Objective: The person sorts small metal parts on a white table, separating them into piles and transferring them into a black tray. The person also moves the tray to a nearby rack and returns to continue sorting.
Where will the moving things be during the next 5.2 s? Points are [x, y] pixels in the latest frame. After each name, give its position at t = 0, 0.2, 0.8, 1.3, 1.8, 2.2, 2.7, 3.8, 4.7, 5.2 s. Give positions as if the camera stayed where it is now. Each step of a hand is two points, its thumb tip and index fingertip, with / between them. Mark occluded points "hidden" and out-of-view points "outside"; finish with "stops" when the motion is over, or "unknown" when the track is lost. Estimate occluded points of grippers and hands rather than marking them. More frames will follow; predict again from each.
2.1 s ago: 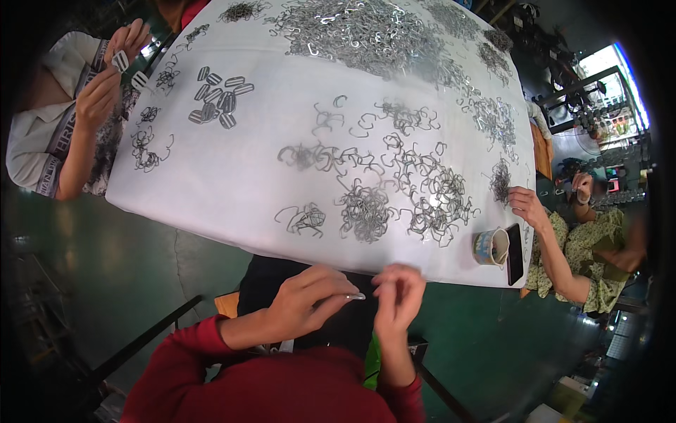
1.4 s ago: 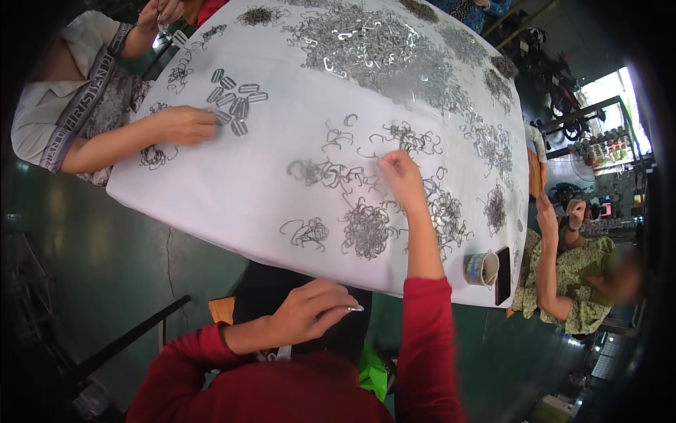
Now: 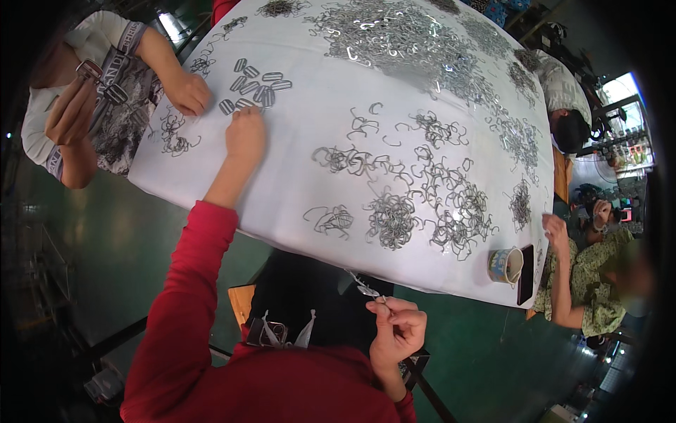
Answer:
chain of linked metal buckles: [365, 290] [364, 289] [385, 304] [384, 303] [377, 300] [376, 297] [379, 300] [382, 296] stops
oval metal buckle: hidden [265, 136] [389, 303] [384, 303] [376, 300] [376, 298] [379, 300] hidden hidden hidden
oval metal buckle: [245, 104] [245, 104] [245, 104] [245, 104] [245, 104] [245, 104] [245, 104] [246, 107] [390, 291] [387, 295]
curved wire hook: hidden hidden hidden hidden hidden [431, 154] [414, 258] [394, 307] hidden hidden
left hand: [257, 120]/[252, 112] [268, 141]/[268, 137] [375, 303]/[389, 296] [375, 303]/[387, 298] [367, 299]/[379, 294] [368, 295]/[378, 291] [372, 301]/[379, 296] [241, 112]/[248, 100] [383, 296]/[385, 289] [381, 299]/[384, 290]
right hand: [376, 307]/[393, 317] [372, 308]/[387, 315] [380, 303]/[393, 306] [431, 176]/[423, 160] [454, 150]/[447, 135] [437, 153]/[440, 148] [417, 261]/[418, 259] [390, 311]/[392, 309] [379, 303]/[380, 302] [425, 197]/[424, 197]

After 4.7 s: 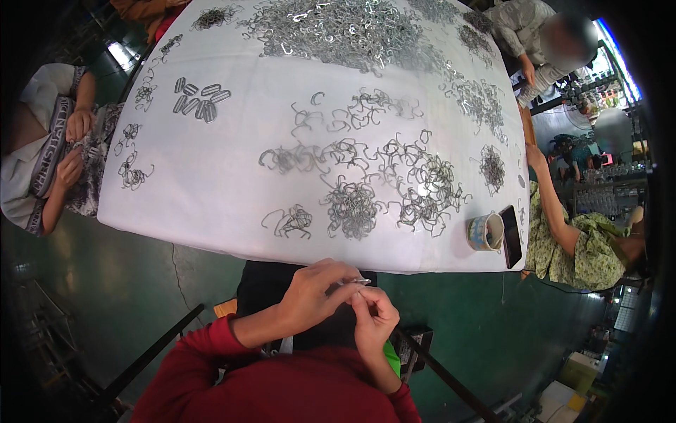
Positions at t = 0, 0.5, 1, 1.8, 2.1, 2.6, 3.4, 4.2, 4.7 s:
chain of linked metal buckles: [355, 282] [357, 287] [355, 289] [358, 297] [353, 288] [343, 286] [350, 295] [367, 310] [366, 308]
oval metal buckle: [359, 281] [356, 285] [352, 287] [356, 298] hidden hidden hidden hidden hidden
oval metal buckle: [209, 112] [209, 112] [209, 112] [209, 112] [208, 110] [266, 171] [357, 303] [370, 312] [370, 312]
curved wire hook: hidden hidden [357, 123] [376, 298] [375, 297] [360, 295] hidden hidden hidden
left hand: [355, 287]/[355, 279] [353, 290]/[354, 281] [352, 292]/[353, 284] [344, 294]/[346, 282] [219, 115]/[205, 107] [269, 172]/[267, 172] [350, 306]/[359, 297] [357, 315]/[372, 305] [359, 315]/[372, 306]
right hand: [355, 294]/[355, 292] [382, 177]/[382, 176] [355, 130]/[365, 132] [370, 304]/[385, 313] [369, 306]/[385, 315] [355, 302]/[369, 310] [389, 227]/[400, 213] [396, 120]/[394, 110] [403, 104]/[404, 102]

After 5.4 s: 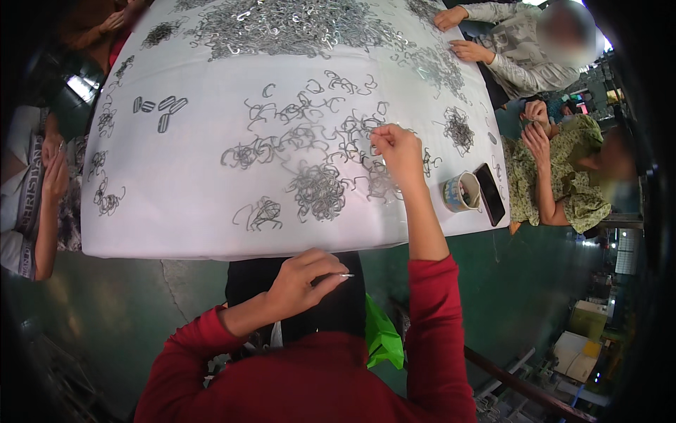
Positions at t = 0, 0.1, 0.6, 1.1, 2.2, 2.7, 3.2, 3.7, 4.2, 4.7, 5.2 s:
oval metal buckle: [164, 124] [164, 124] [164, 124] [164, 124] [347, 277] [354, 287] [361, 297] [360, 288] [356, 288] [357, 291] [362, 295]
curved wire hook: hidden [377, 132] [356, 286] [369, 283] hidden hidden hidden hidden hidden hidden hidden
left hand: [342, 279]/[344, 272] [341, 281]/[343, 273] [337, 281]/[338, 273] [212, 153]/[209, 147] [337, 282]/[344, 272] [341, 291]/[352, 282] [348, 299]/[358, 289] [346, 293]/[357, 280] [343, 292]/[353, 281] [342, 294]/[355, 285] [349, 299]/[360, 290]
right hand: [377, 138]/[378, 137] [380, 137]/[385, 136] [360, 289]/[362, 288] [363, 290]/[367, 287] [341, 288]/[346, 284] [373, 267]/[373, 260] [374, 130]/[359, 123] [367, 132]/[362, 132] [360, 119]/[364, 119] [388, 139]/[385, 134] [404, 131]/[395, 124]

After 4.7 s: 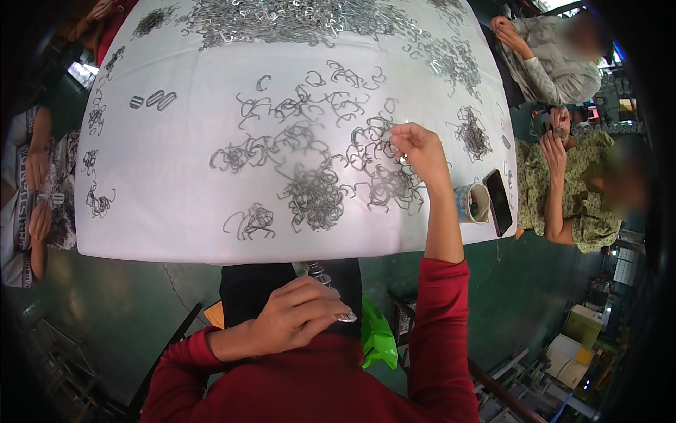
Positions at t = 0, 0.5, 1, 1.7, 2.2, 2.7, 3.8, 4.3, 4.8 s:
chain of linked metal buckles: [332, 292] [339, 295] [345, 294] [345, 293] [346, 289] [349, 288] [357, 292] stops
oval metal buckle: [346, 316] [354, 320] [355, 317] [358, 317] [357, 311] [361, 311] [368, 315] stops
left hand: [332, 314]/[346, 308] [339, 319]/[351, 312] [340, 317]/[351, 310] [341, 316]/[354, 309] [338, 311]/[352, 305] [342, 311]/[356, 305] [345, 314]/[361, 309] stops
right hand: [394, 140]/[392, 134] [412, 132]/[402, 124] [419, 157]/[413, 150] [402, 168]/[402, 166] [375, 128]/[376, 124] [403, 157]/[407, 147] [373, 169]/[394, 148] [395, 179]/[403, 157] [430, 164]/[428, 139]

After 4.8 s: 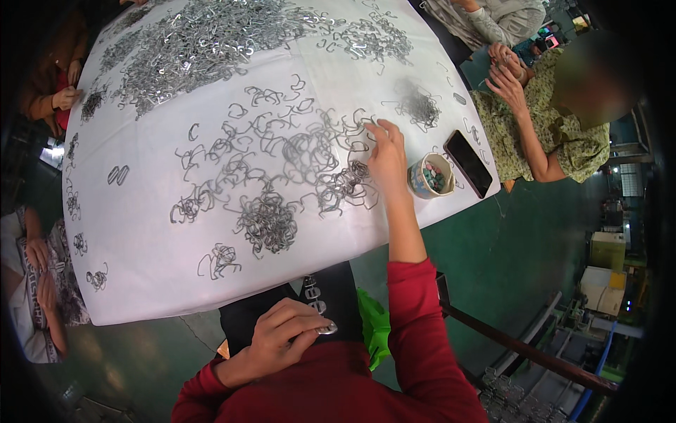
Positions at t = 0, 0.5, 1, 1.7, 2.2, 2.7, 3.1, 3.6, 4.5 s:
chain of linked metal buckles: [318, 307] [319, 306] [319, 306] [318, 309] [318, 309] [316, 310] [315, 311] [325, 319] [345, 313]
oval metal buckle: [327, 329] [330, 328] [330, 327] [328, 330] [327, 330] [327, 331] [327, 332] [325, 319] [345, 313]
curved wire hook: hidden hidden hidden hidden hidden hidden [362, 179] [376, 186] [359, 319]
right hand: [376, 153]/[365, 129] [373, 170]/[363, 150] [381, 184]/[378, 159] [385, 191]/[387, 161] [380, 193]/[372, 169] [381, 180]/[367, 163] [362, 183]/[373, 184] [383, 190]/[378, 195] [366, 325]/[381, 318]

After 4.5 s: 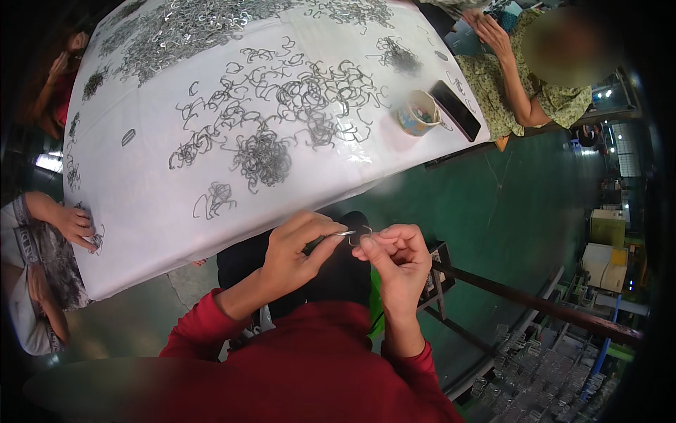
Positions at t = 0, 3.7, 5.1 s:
chain of linked metal buckles: [344, 234] [470, 369] [507, 274]
curved wire hook: [359, 236] [478, 388] [530, 286]
right hand: [368, 242]/[382, 234] [479, 387]/[477, 388] [521, 293]/[524, 290]

